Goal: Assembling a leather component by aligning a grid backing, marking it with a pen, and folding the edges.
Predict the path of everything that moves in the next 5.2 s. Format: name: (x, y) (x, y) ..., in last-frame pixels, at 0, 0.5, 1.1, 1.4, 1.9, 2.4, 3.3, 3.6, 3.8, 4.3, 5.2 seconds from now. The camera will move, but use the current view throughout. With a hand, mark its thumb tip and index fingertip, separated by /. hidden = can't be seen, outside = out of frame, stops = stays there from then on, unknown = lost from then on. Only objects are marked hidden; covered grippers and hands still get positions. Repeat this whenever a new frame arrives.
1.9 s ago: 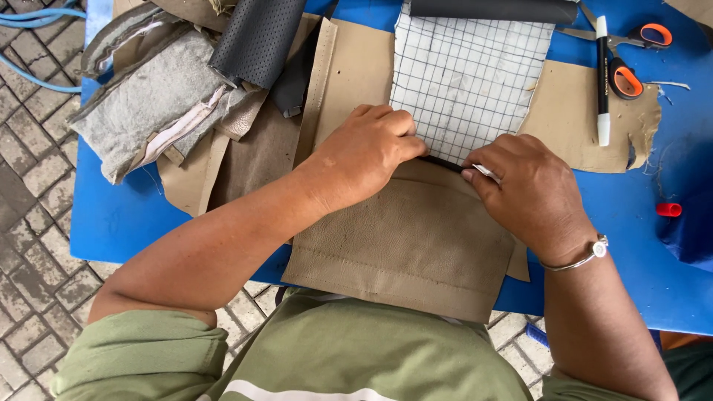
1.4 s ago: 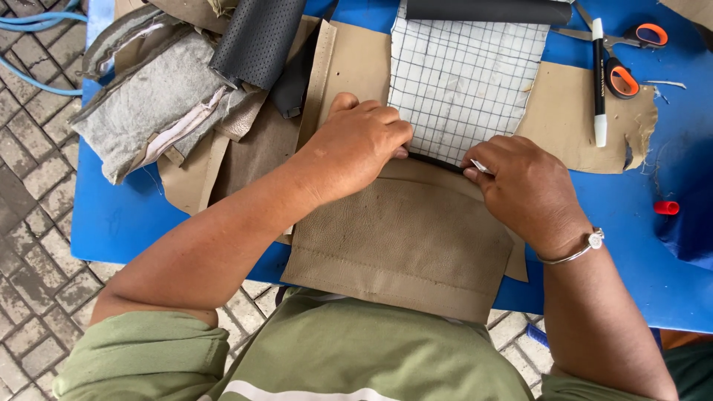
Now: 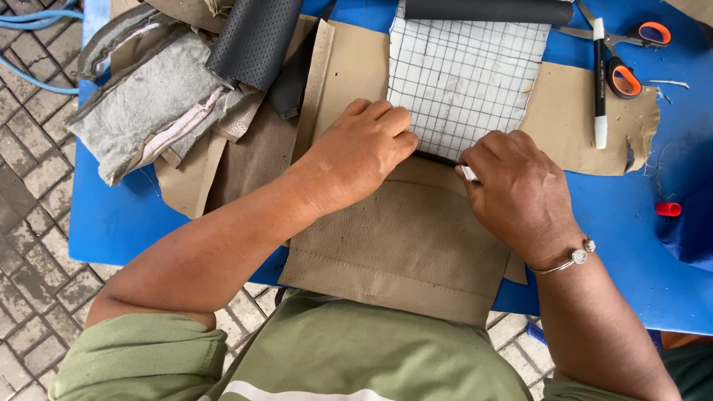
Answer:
small white pen with red tip: (469, 173) (471, 166) (469, 170) (470, 172) (469, 168) (471, 171) (473, 163) (471, 169) (469, 170) (475, 162) (476, 160)
left hand: (401, 146)/(397, 153) (402, 139)/(403, 144) (399, 136)/(394, 146) (397, 141)/(393, 151) (401, 138)/(396, 145) (402, 135)/(402, 143) (402, 134)/(398, 140) (402, 137)/(403, 137) (402, 143)/(404, 146) (402, 137)/(406, 140) (410, 137)/(410, 134)
right hand: (469, 174)/(469, 165) (470, 169)/(467, 160) (479, 168)/(472, 160) (484, 165)/(473, 163) (480, 159)/(471, 165) (468, 166)/(468, 154) (483, 161)/(474, 150) (477, 162)/(474, 153) (480, 167)/(473, 161) (487, 157)/(476, 155) (482, 159)/(477, 149)

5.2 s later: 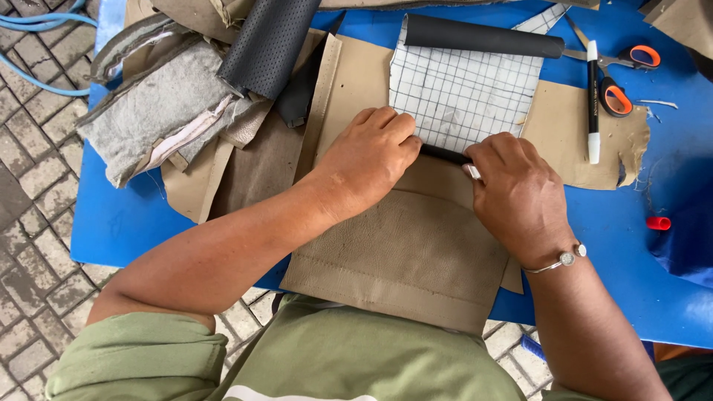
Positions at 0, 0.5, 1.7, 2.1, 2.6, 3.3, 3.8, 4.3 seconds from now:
small white pen with red tip: (474, 172) (471, 175) (474, 172) (472, 171) (474, 170) (473, 168) (501, 136) (402, 113)
left hand: (410, 148)/(410, 145) (408, 151)/(411, 149) (409, 149)/(417, 147) (412, 159)/(420, 151) (430, 203)/(440, 157) (441, 223)/(437, 159) (444, 226)/(439, 153) (440, 233)/(429, 168)
right hand: (479, 171)/(474, 161) (478, 172)/(473, 166) (478, 171)/(474, 162) (483, 170)/(474, 163) (487, 175)/(476, 162) (477, 167)/(475, 160) (485, 135)/(483, 125) (391, 95)/(395, 101)

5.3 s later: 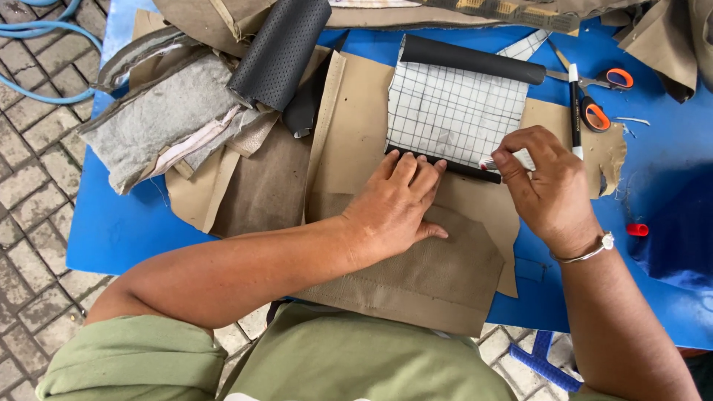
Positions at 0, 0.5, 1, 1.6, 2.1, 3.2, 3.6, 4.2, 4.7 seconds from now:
small white pen with red tip: (507, 160) (433, 130) (496, 150) (481, 172) (470, 188) (467, 194) (469, 192) (467, 194) (478, 190)
left hand: (448, 236)/(438, 164) (445, 236)/(425, 175) (443, 236)/(434, 169) (429, 190)/(427, 176) (419, 162)/(423, 157) (423, 170)/(430, 164) (430, 190)/(439, 168) (449, 223)/(440, 164) (435, 210)/(433, 168)
right hand: (499, 152)/(502, 151) (418, 128)/(420, 128) (481, 143)/(488, 143) (460, 178)/(464, 165) (469, 174)/(465, 164) (467, 180)/(465, 170) (471, 181)/(465, 165) (476, 186)/(464, 168) (474, 178)/(479, 169)

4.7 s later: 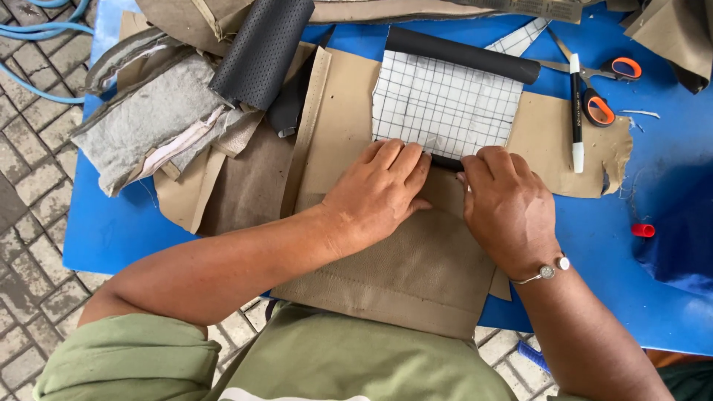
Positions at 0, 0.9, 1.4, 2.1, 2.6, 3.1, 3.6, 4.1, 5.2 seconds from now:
black leather sheet with white grid backing: (446, 102) (445, 103) (444, 100) (428, 91) (439, 92) (438, 98) (440, 100) (441, 98) (448, 99)
small white pen with red tip: (468, 188) (475, 185) (470, 185) (438, 104) (384, 119) (471, 139) (494, 147) hidden hidden
left hand: (423, 209)/(420, 166) (427, 212)/(424, 161) (430, 218)/(425, 162) (433, 227)/(428, 154) (432, 231)/(420, 175) (432, 230)/(425, 164) (432, 231)/(426, 161) (425, 210)/(423, 165) (404, 153)/(411, 148)
right hand: (463, 176)/(470, 167) (464, 174)/(475, 162) (467, 171)/(471, 165) (421, 94)/(411, 98) (374, 101)/(372, 106) (460, 123)/(458, 125) (484, 130)/(485, 137) (482, 151)/(487, 148) (460, 171)/(455, 166)

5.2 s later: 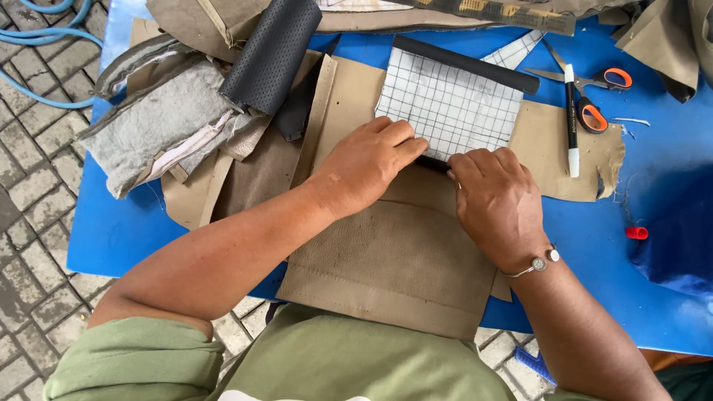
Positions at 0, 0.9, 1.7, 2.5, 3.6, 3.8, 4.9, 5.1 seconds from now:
black leather sheet with white grid backing: (450, 105) (448, 101) (441, 97) (443, 92) (446, 105) stops
small white pen with red tip: hidden hidden hidden (407, 122) (540, 159) hidden hidden hidden
left hand: (408, 156)/(415, 152) (422, 198)/(424, 165) (435, 217)/(425, 160) (433, 218)/(422, 165) (434, 218)/(427, 155) (425, 203)/(426, 157) (408, 153)/(411, 151) (407, 150)/(409, 148)
right hand: (462, 174)/(457, 170) (459, 172)/(457, 164) (450, 143)/(442, 129) (398, 107)/(391, 113) (530, 146)/(523, 153) (483, 159)/(487, 151) (457, 167)/(458, 164) (457, 165)/(458, 162)

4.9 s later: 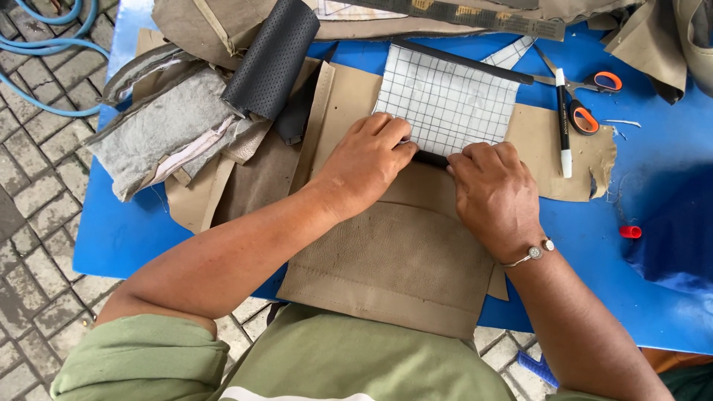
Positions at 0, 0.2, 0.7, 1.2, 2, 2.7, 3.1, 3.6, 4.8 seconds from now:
left hand: (406, 153)/(408, 152) (405, 150)/(407, 148) (404, 154)/(404, 155) (401, 148)/(405, 151) (411, 167)/(419, 160) (432, 212)/(429, 157) (433, 214)/(426, 158) (432, 216)/(423, 162) (416, 180)/(420, 160)
right hand: (454, 166)/(455, 164) (454, 164)/(455, 162) (454, 165)/(454, 161) (454, 165)/(451, 162) (458, 162)/(453, 163) (468, 156)/(473, 120) (457, 105)/(447, 103) (399, 100)/(390, 109) (469, 162)/(473, 158)

